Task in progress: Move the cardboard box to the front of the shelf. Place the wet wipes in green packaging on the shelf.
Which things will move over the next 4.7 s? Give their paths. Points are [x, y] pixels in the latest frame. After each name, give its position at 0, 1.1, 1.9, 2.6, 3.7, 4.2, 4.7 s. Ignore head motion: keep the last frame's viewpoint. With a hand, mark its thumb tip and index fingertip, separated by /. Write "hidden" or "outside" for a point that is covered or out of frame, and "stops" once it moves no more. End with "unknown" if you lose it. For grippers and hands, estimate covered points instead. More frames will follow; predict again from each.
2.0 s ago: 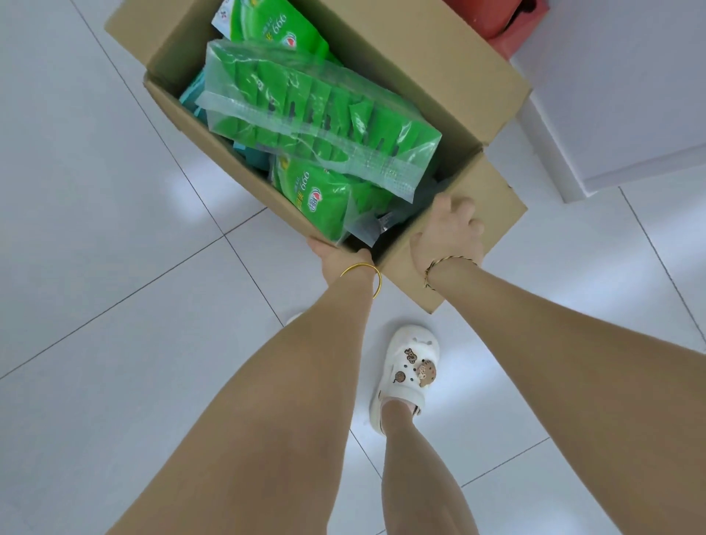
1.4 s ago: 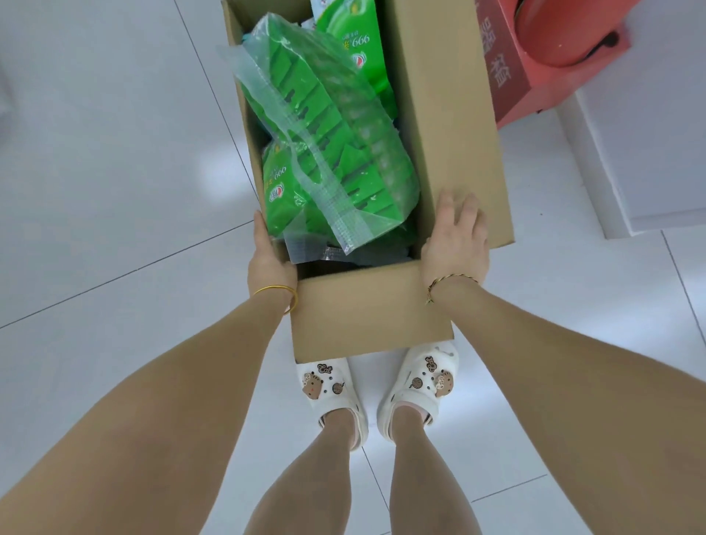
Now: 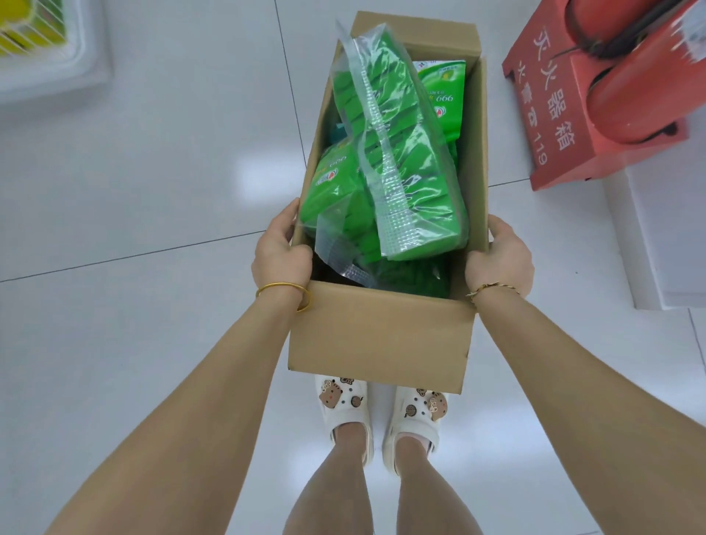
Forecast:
open cardboard box: [392, 193] [196, 227] outside outside outside outside outside
clear bag of green wet wipe packs: [399, 143] [399, 143] [399, 143] [399, 143] [399, 143] outside outside
left hand: [306, 238]/[295, 200] [7, 365]/outside outside outside outside outside unknown
right hand: [486, 262]/[475, 221] [202, 215]/[182, 176] outside outside outside outside outside

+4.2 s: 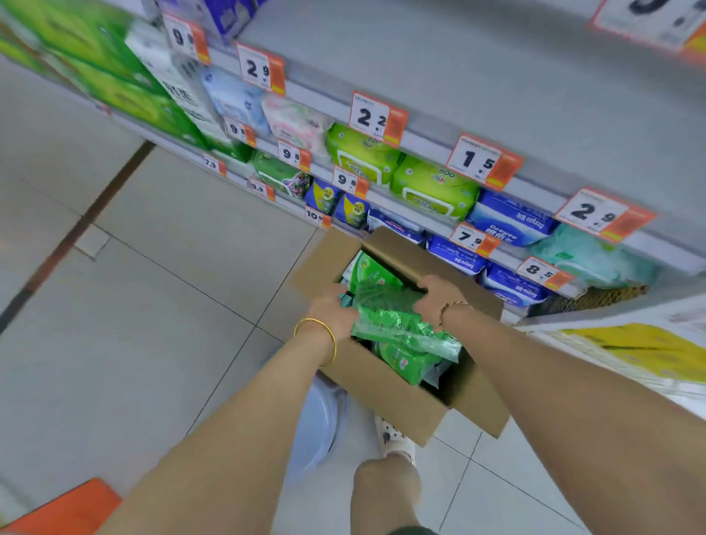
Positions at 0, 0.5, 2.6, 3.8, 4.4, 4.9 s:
clear bag of green wet wipe packs: [403, 322] [376, 311] [416, 323] [389, 293] [392, 290] [378, 256]
left hand: [352, 315]/[350, 289] [280, 244]/[284, 226] [345, 271]/[351, 252] [352, 275]/[369, 259] [341, 296]/[356, 294] [364, 218]/[366, 232]
right hand: [420, 304]/[419, 280] [358, 274]/[373, 261] [369, 287]/[393, 293] [388, 280]/[407, 266] [395, 295]/[414, 283] [395, 284]/[427, 279]

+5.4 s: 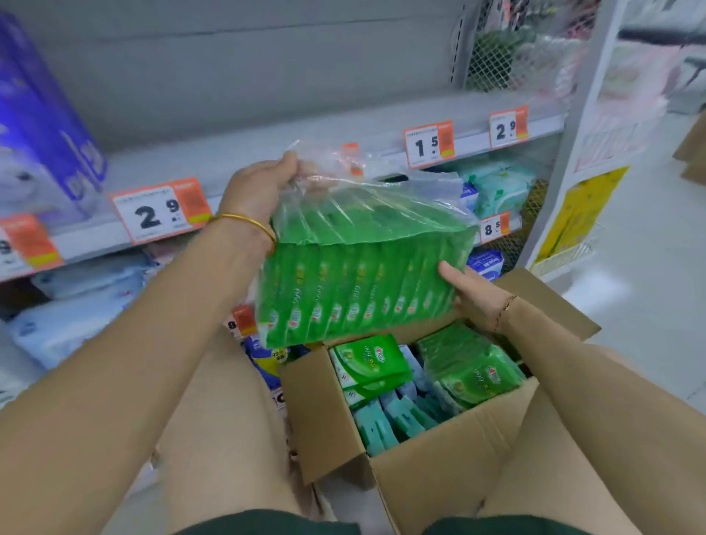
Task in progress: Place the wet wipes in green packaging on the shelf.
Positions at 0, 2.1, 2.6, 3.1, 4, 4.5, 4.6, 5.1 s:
clear bag of green wet wipe packs: [362, 259] [205, 84] [213, 84] [230, 79] [234, 52] stops
clear bag of green wet wipe packs: [469, 366] [469, 366] [469, 366] [469, 366] [469, 366] [458, 355] [458, 355] [481, 328]
right hand: [428, 259]/[428, 257] [245, 113]/[267, 87] [249, 105]/[271, 84] [266, 82]/[294, 72] [417, 325]/[408, 316] [463, 406]/[444, 364] [460, 405]/[442, 369] [459, 314]/[462, 309]

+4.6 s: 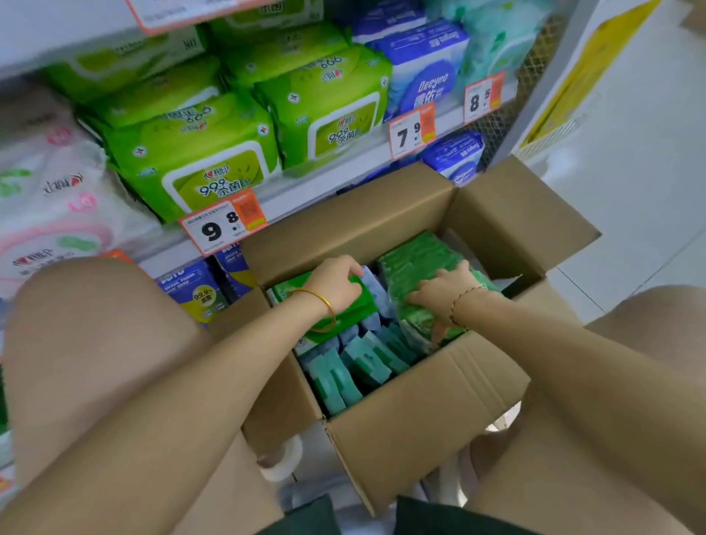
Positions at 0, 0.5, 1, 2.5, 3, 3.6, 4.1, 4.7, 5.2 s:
clear bag of green wet wipe packs: [432, 285] [472, 266] [382, 171] outside outside outside outside stops
green wet wipe pack: [325, 300] [325, 300] [325, 300] [325, 300] [325, 300] [325, 300] [325, 300] [316, 278] [152, 159]
left hand: [352, 281]/[360, 270] [427, 308]/[418, 190] [342, 97]/[224, 8] outside outside outside [319, 265]/[331, 255] [310, 265]/[310, 254] [112, 155]/[85, 110]
right hand: [433, 342]/[411, 297] [443, 244]/[444, 232] outside/[522, 2] outside outside outside [386, 268]/[379, 261] [343, 261]/[350, 267] [126, 43]/[125, 35]

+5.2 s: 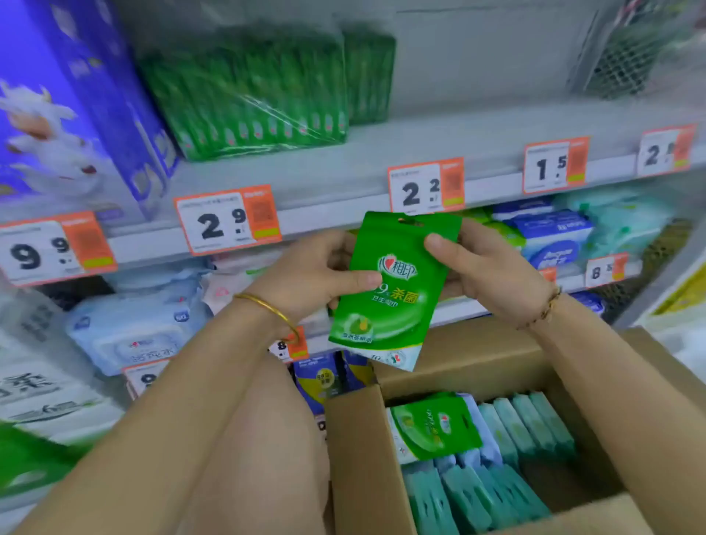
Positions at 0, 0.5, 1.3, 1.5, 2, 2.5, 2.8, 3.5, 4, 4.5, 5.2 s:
green wet wipe pack: [395, 289] [233, 85] [241, 105] [239, 106] [237, 125] [237, 125] [237, 125] [237, 125] [237, 125] hidden hidden
green wet wipe pack: [434, 427] [434, 427] [434, 427] [434, 427] [434, 427] [434, 427] [433, 422] [446, 374] [360, 196] [241, 111] [235, 115]
left hand: [375, 283]/[375, 261] [218, 88]/[217, 94] [204, 122]/[216, 116] [203, 125]/[212, 119] [280, 152]/[274, 95] [442, 373]/[449, 358] [438, 380]/[441, 369] [439, 386]/[429, 360] [339, 214]/[343, 207] [228, 143]/[218, 122] [206, 143]/[206, 127]
right hand: [415, 240]/[409, 233] [245, 104]/[249, 86] [249, 111]/[270, 120] [252, 114]/[266, 119] [309, 126]/[314, 116] [497, 392]/[493, 394] [459, 422]/[470, 417] [462, 334]/[474, 333] [375, 205]/[377, 207] [244, 117]/[262, 113] [244, 137]/[258, 115]

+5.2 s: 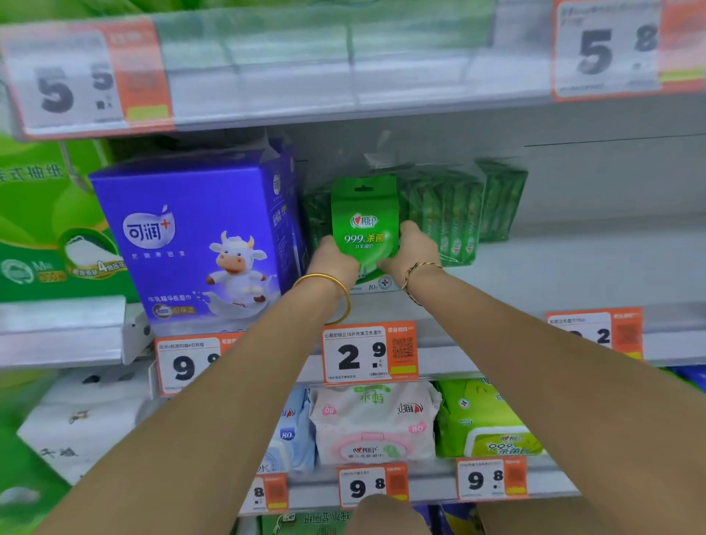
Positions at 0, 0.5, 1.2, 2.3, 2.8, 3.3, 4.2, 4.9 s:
green wet wipe pack: hidden hidden outside [540, 407] [371, 229] [366, 237] [367, 268] [367, 268]
left hand: [347, 266]/[346, 248] [383, 270]/[363, 225] outside/[578, 520] [521, 420]/[515, 390] [358, 270]/[361, 248] [337, 268]/[347, 254] outside outside
right hand: [379, 260]/[394, 240] [403, 254]/[422, 227] outside [604, 394]/[571, 386] [380, 256]/[391, 243] [379, 254]/[401, 232] outside outside

